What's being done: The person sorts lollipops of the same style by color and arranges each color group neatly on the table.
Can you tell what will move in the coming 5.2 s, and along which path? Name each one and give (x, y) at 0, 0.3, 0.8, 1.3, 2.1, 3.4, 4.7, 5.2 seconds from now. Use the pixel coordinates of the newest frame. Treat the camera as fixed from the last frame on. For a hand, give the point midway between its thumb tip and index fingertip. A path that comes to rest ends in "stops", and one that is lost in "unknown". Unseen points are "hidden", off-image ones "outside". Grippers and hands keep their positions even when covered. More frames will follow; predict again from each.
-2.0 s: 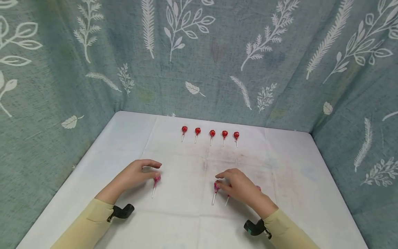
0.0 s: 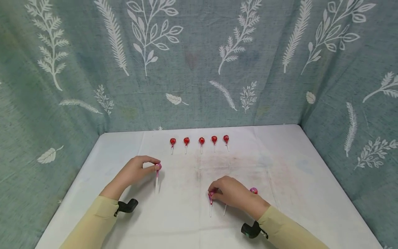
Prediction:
pink lollipop: (158, 172) (160, 166) (161, 161) stops
pink lollipop: (211, 199) (211, 199) (211, 199) (210, 198) (211, 186) (191, 167) (179, 162) (181, 160)
left hand: (153, 165) (155, 160) (157, 156) stops
right hand: (203, 196) (202, 196) (202, 195) (202, 195) (202, 181) (182, 164) (169, 159) (172, 156)

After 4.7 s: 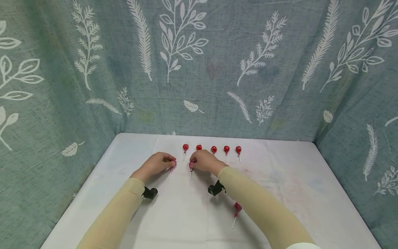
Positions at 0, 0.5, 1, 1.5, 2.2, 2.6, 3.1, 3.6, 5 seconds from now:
pink lollipop: (237, 211) (237, 211) (237, 211) (237, 211) (237, 211) (237, 211) (243, 210) (237, 193) (215, 167)
left hand: (169, 161) (168, 159) (180, 160) (202, 167) (230, 186) (235, 197) (235, 203) (229, 187) (208, 160)
right hand: (183, 163) (186, 160) (209, 165) (233, 174) (258, 194) (257, 199) stops

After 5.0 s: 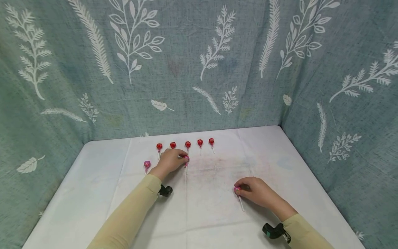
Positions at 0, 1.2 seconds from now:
pink lollipop: (238, 194) (215, 161)
right hand: (227, 189) (204, 157)

